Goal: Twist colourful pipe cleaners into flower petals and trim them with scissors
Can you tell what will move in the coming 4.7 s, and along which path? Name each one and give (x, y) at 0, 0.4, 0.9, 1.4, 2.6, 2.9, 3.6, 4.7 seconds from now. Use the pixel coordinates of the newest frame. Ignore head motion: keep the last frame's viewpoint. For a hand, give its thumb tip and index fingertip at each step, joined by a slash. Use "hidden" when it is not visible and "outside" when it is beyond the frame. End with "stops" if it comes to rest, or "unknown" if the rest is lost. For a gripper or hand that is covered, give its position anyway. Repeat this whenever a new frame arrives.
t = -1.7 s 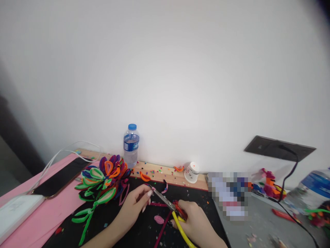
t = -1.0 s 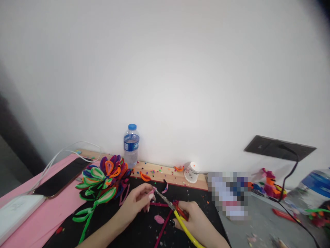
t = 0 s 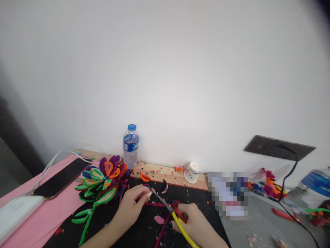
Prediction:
scissors with red and yellow handles: (172, 210) (174, 211) (175, 220) (173, 212) (175, 208) (174, 208) (173, 209) (172, 209)
pink pipe cleaner petal: (150, 195) (151, 196) (150, 205) (150, 197) (151, 193) (150, 188) (151, 194) (150, 191)
left hand: (151, 193)/(151, 201) (153, 195)/(151, 200) (148, 207)/(150, 206) (149, 194)/(149, 196) (153, 191)/(152, 199) (150, 188)/(151, 195) (152, 193)/(153, 200) (152, 192)/(152, 202)
right hand: (176, 226)/(183, 225) (178, 227)/(188, 223) (177, 238)/(185, 230) (177, 234)/(182, 222) (176, 222)/(182, 218) (176, 224)/(182, 218) (174, 223)/(181, 218) (176, 231)/(179, 219)

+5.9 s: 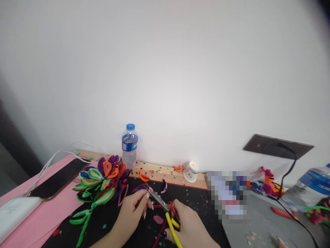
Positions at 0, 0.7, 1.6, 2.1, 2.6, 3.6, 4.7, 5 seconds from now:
scissors with red and yellow handles: (169, 209) (169, 209) (169, 210) (171, 211) (172, 214) (172, 211) (182, 193) (182, 193)
pink pipe cleaner petal: (149, 196) (149, 198) (150, 203) (144, 211) (140, 213) (143, 213) (162, 212) (163, 216)
left hand: (150, 194)/(151, 207) (150, 195)/(150, 206) (152, 198)/(153, 208) (155, 195)/(155, 207) (152, 201)/(147, 211) (155, 196)/(154, 209) (162, 209)/(158, 216) (162, 214)/(160, 223)
right hand: (168, 234)/(174, 218) (167, 232)/(174, 218) (169, 224)/(176, 222) (174, 228)/(180, 223) (174, 231)/(180, 228) (172, 221)/(179, 223) (172, 209)/(174, 220) (171, 210)/(174, 221)

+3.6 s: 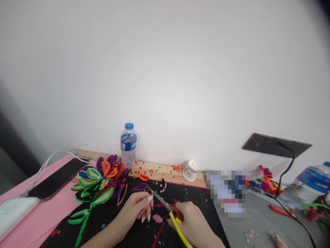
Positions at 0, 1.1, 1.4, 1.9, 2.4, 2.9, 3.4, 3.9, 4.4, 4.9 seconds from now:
scissors with red and yellow handles: (171, 209) (182, 191) stops
pink pipe cleaner petal: (142, 212) (161, 211) (162, 215) (164, 217) (163, 216) (163, 214) (163, 212) (161, 211) (161, 220) (166, 213)
left hand: (154, 195)/(153, 209) (161, 208)/(157, 215) (162, 213)/(159, 221) (163, 212)/(159, 225) (163, 210)/(160, 222) (162, 210)/(159, 222) (165, 213)/(161, 224) (161, 208)/(158, 220) (164, 216)/(160, 225) (165, 214)/(159, 226)
right hand: (172, 220)/(178, 222) (171, 208)/(173, 219) (171, 209)/(173, 219) (169, 210)/(174, 222) (166, 206)/(168, 215) (166, 206)/(166, 215) (163, 205)/(168, 217) (164, 206)/(164, 215) (164, 207)/(168, 218) (171, 203)/(171, 214)

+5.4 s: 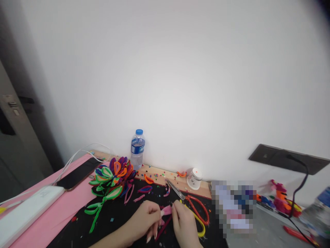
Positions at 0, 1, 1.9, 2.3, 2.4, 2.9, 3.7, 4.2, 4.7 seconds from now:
pink pipe cleaner petal: (166, 211) (170, 207) (155, 190) (139, 185) stops
magenta pipe cleaner: (161, 207) (161, 207) (161, 207) (161, 207) (161, 207) (163, 201) (166, 204) (162, 195) (163, 202)
left hand: (166, 211)/(160, 225) (169, 205)/(164, 217) (153, 183)/(151, 188) (155, 204)/(156, 201) (155, 208)/(156, 204) (152, 200)/(149, 207) (156, 204)/(154, 210) (156, 199)/(157, 188) (158, 191)/(161, 190)
right hand: (174, 206)/(174, 217) (175, 204)/(171, 214) (176, 203)/(172, 213) (171, 211)/(170, 211) (171, 211)/(169, 213) (177, 201)/(176, 208) (178, 203)/(176, 200) (177, 203)/(176, 199) (171, 205)/(172, 202)

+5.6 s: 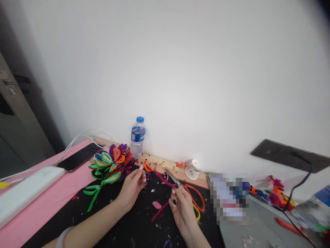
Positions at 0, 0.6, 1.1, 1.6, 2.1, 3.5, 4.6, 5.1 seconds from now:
magenta pipe cleaner: (161, 178) (160, 179) (160, 189) (158, 200) (159, 205) (161, 193) stops
left hand: (145, 168)/(144, 175) (153, 178)/(152, 172) (156, 181)/(159, 186) (160, 188)/(158, 190) (160, 197)/(160, 205) (159, 197)/(161, 191) (156, 187)/(151, 199) (155, 187)/(152, 198)
right hand: (177, 187)/(177, 191) (177, 187)/(178, 192) (173, 190)/(174, 188) (167, 193)/(168, 198) (166, 192)/(166, 196) (170, 190)/(171, 196) (167, 190)/(165, 198) (168, 190)/(165, 197)

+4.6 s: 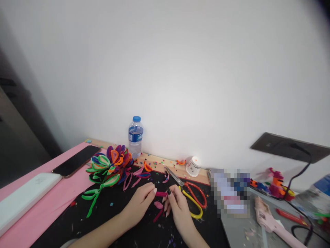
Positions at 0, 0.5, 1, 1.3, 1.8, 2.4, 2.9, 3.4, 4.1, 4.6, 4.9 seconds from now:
magenta pipe cleaner: (161, 194) (161, 193) (162, 192) (163, 191) (162, 192) (162, 195) (162, 193) (157, 190) (148, 183) (151, 178) (153, 181)
magenta pipe cleaner: (160, 213) (160, 213) (160, 213) (160, 213) (160, 213) (160, 213) (160, 213) (160, 213) (161, 210) (176, 188) (177, 195)
left hand: (157, 188)/(152, 200) (156, 187)/(153, 199) (157, 186)/(152, 197) (157, 187)/(152, 198) (157, 187)/(151, 199) (157, 188)/(152, 201) (157, 187)/(156, 195) (163, 194)/(164, 194) (151, 176)/(153, 182) (153, 179)/(154, 187) (154, 183)/(159, 186)
right hand: (169, 190)/(167, 197) (169, 189)/(167, 197) (170, 188)/(168, 197) (170, 188)/(169, 197) (172, 189)/(172, 199) (168, 190)/(168, 194) (168, 189)/(169, 195) (164, 193)/(166, 200) (172, 212)/(163, 208) (177, 191)/(174, 189) (178, 187)/(177, 184)

